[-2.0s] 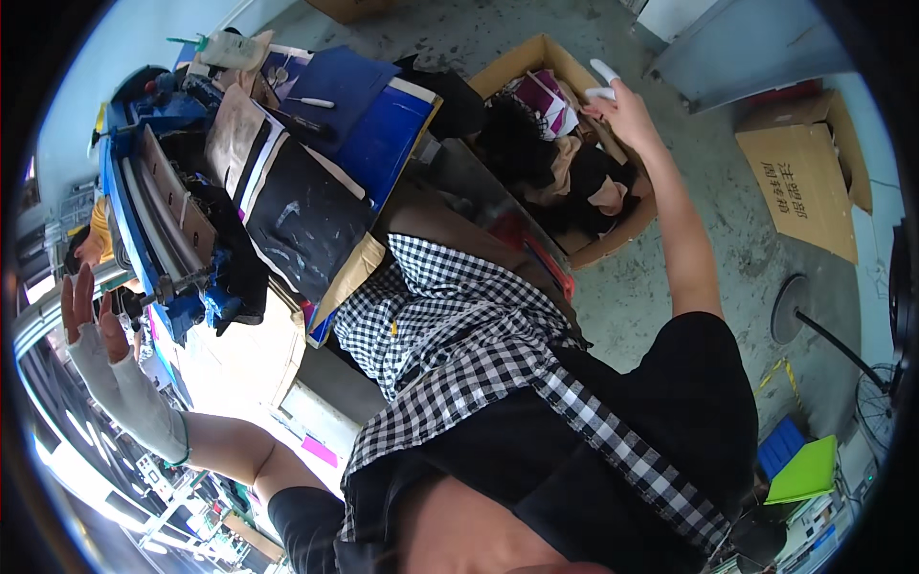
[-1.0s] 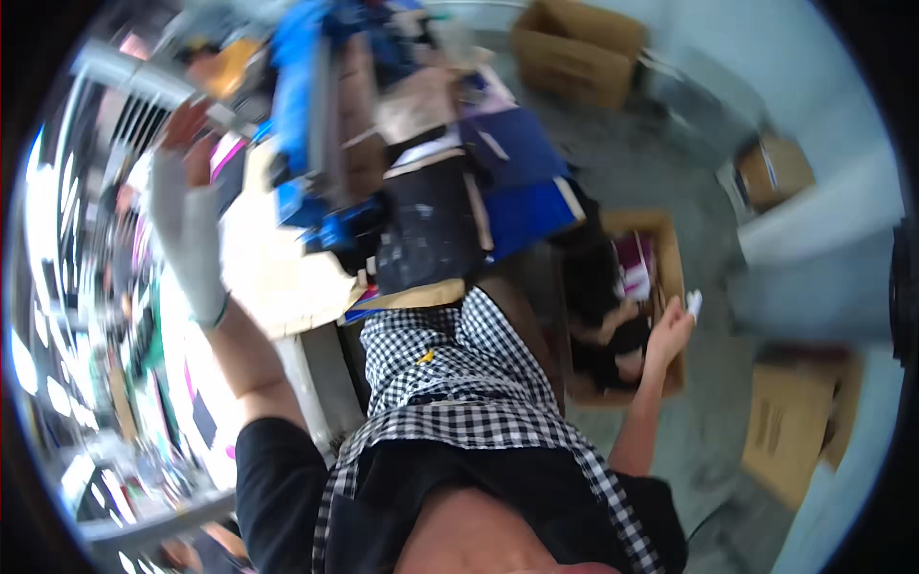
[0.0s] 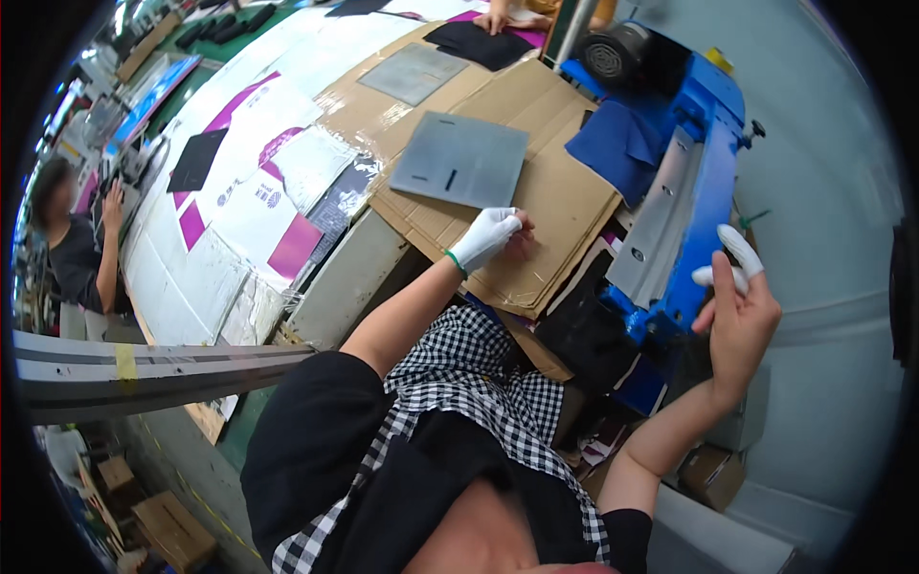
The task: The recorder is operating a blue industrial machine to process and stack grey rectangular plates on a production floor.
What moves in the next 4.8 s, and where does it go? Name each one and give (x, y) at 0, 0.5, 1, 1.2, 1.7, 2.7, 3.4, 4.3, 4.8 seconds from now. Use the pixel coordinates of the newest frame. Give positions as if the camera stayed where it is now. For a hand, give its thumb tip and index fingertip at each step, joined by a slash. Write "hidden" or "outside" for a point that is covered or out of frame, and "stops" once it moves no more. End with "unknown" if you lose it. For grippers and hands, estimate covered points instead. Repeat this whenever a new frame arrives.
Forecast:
grey slotted rectangular plate: (459, 159) (431, 137) (454, 135) (502, 100) (781, 274) (651, 193) (704, 159) (691, 261) (635, 174)
left hand: (523, 212)/(528, 227) (382, 96)/(378, 101) (421, 90)/(426, 87) (439, 69)/(448, 68) (768, 197)/(768, 177) (628, 134)/(612, 142) (674, 36)/(668, 50) (651, 124)/(647, 151) (613, 119)/(613, 131)
right hand: (716, 260)/(722, 247) (717, 260)/(725, 245) (775, 259)/(769, 229) (796, 272)/(782, 245) (825, 345)/(812, 317) (743, 280)/(728, 271) (803, 280)/(783, 243) (748, 290)/(730, 260) (791, 289)/(758, 247)

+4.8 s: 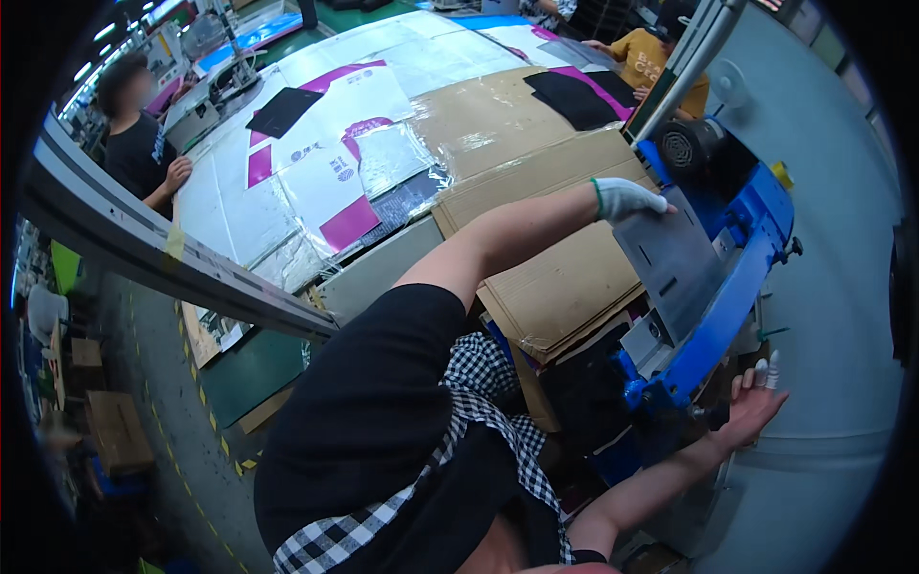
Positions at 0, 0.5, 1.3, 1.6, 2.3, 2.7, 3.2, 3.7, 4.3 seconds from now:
grey slotted rectangular plate: (675, 263) outside (454, 28) stops
left hand: (671, 207)/(667, 218) outside (569, 377)/(562, 385) (570, 375)/(561, 383) (569, 378)/(561, 387) (569, 376)/(561, 386) (572, 376)/(562, 385) (574, 376)/(563, 385) (579, 368)/(572, 380)
right hand: (785, 403)/(766, 357) (709, 370)/(736, 356) (707, 351)/(720, 351) stops

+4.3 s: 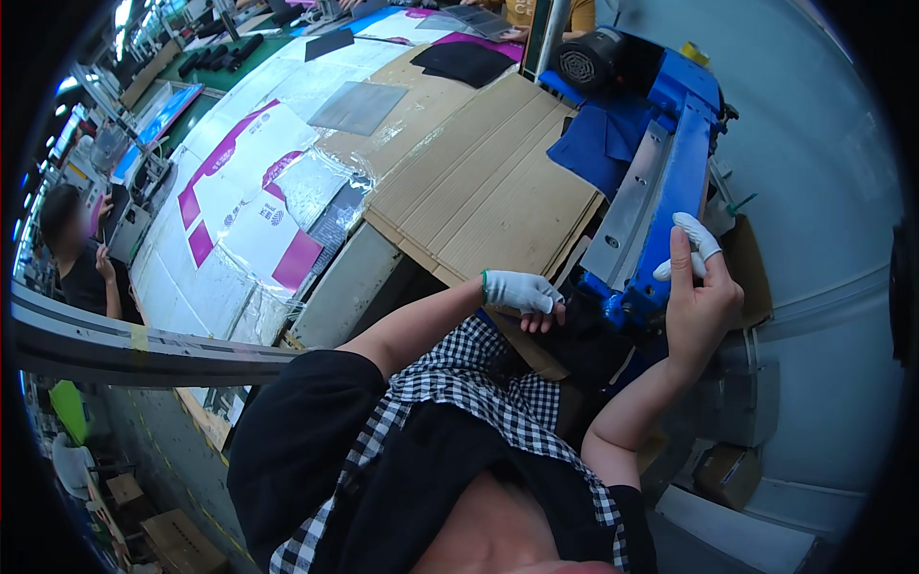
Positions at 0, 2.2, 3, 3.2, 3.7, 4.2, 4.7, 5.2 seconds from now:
dark grey slotted rectangular plate: hidden (766, 250) (686, 244) (644, 201) (597, 120) (761, 231) (704, 265) (621, 180)
left hand: (560, 308)/(559, 322) (723, 145)/(720, 141) (633, 150)/(618, 163) (620, 153)/(605, 164) (534, 50)/(537, 65) (725, 118)/(726, 142) (629, 120)/(634, 146) (619, 132)/(607, 146)
right hand: (672, 239)/(685, 235) (805, 299)/(810, 268) (740, 275)/(717, 255) (739, 267)/(712, 256) (755, 269)/(736, 253) (805, 294)/(802, 272) (752, 288)/(738, 262) (749, 272)/(713, 251)

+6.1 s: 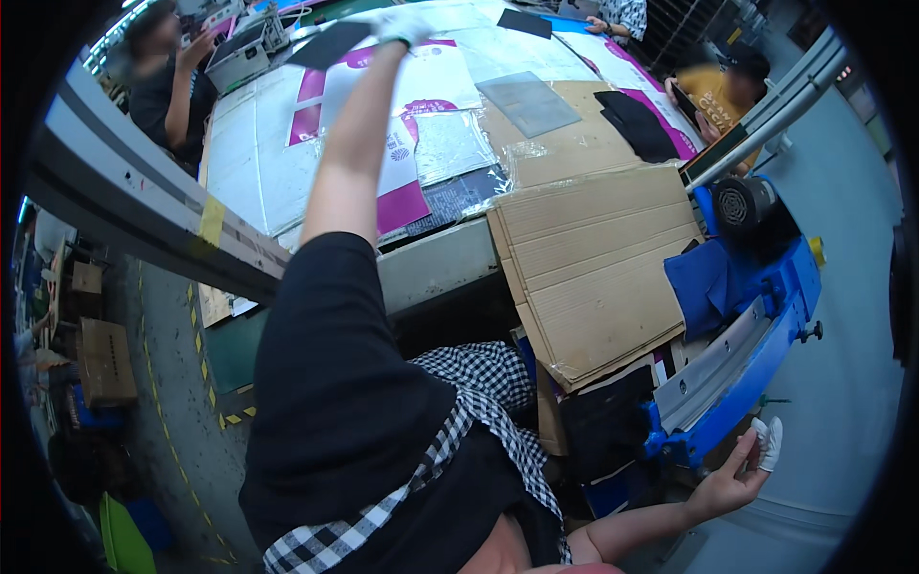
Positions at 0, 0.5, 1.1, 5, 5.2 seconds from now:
dark grey slotted rectangular plate: (330, 44) (325, 78) stops
left hand: (434, 31)/(424, 28) (634, 353)/(625, 357) (626, 343)/(617, 347) stops
right hand: (753, 439)/(774, 427) (745, 454)/(765, 440) (744, 441)/(758, 431) (743, 444)/(756, 434) unknown

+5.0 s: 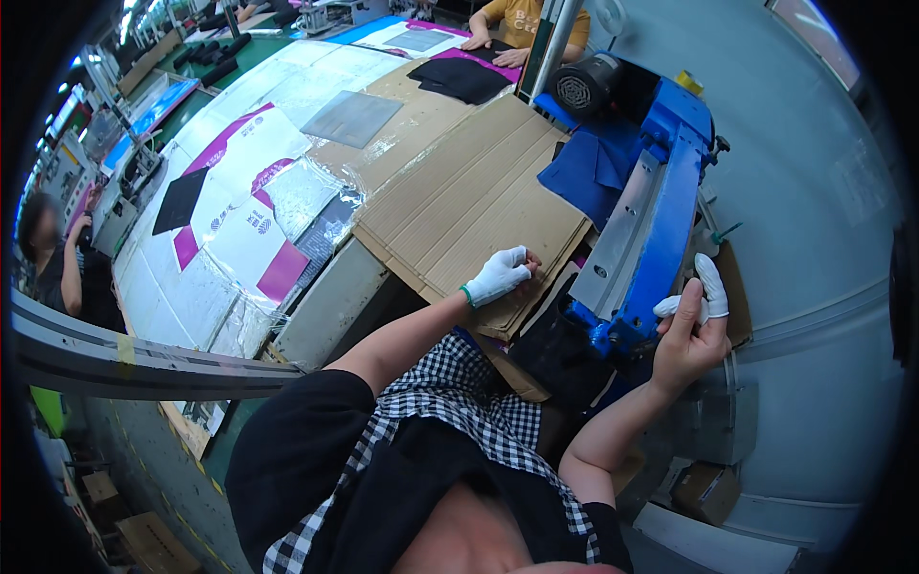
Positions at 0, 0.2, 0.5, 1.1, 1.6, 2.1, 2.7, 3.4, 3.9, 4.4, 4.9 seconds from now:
grey slotted rectangular plate: hidden hidden hidden hidden (447, 225) (439, 219) (418, 158) (737, 288) (666, 273) (574, 185) (690, 193)
left hand: (534, 265)/(537, 269) (534, 265)/(537, 268) (535, 265)/(537, 268) (500, 233)/(500, 235) (470, 234)/(469, 239) (417, 192)/(402, 147) (400, 118)/(402, 113) (721, 173)/(709, 178) (615, 158)/(599, 172) (573, 137)/(562, 149) (687, 120)/(680, 130)

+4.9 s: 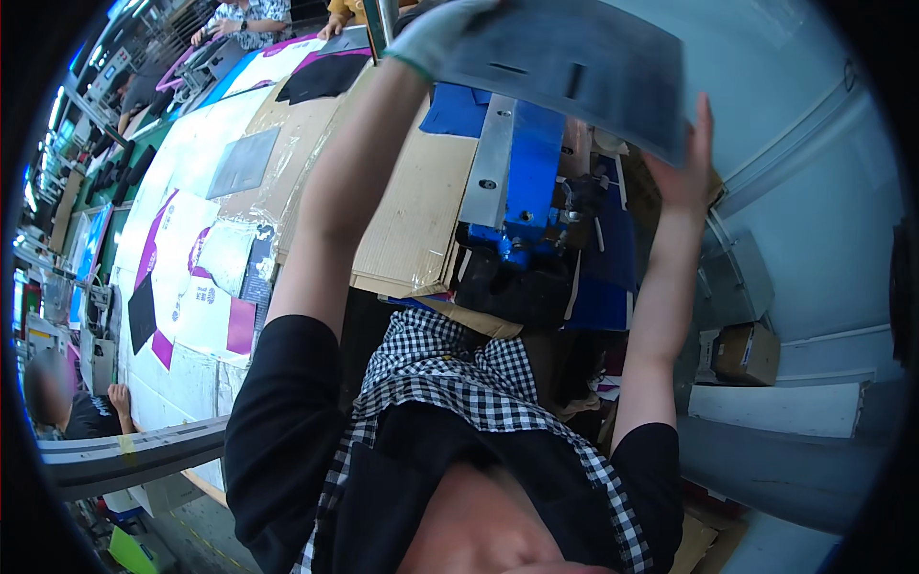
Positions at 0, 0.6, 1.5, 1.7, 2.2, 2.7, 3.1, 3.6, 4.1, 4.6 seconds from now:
grey slotted rectangular plate: (567, 69) (614, 157) (398, 72) (210, 93) (208, 104) stops
grey slotted rectangular plate: hidden hidden hidden hidden hidden (325, 162) (336, 201) (319, 194) (606, 107) (648, 161)
left hand: outside/(512, 12) (472, 46)/(490, 63) (302, 76)/(314, 77) (157, 110)/(153, 112) (381, 160)/(386, 159) (393, 211)/(392, 215) (301, 166)/(284, 164) (278, 167)/(284, 171) (518, 31)/(529, 44) (519, 56)/(522, 68)
right hand: (699, 108)/(666, 88) (673, 165)/(650, 147) (581, 141)/(589, 104) (575, 157)/(584, 122) (582, 160)/(589, 126) (548, 149)/(557, 127) (553, 148)/(563, 127) (673, 138)/(667, 124) (719, 142)/(688, 120) (716, 179)/(698, 163)

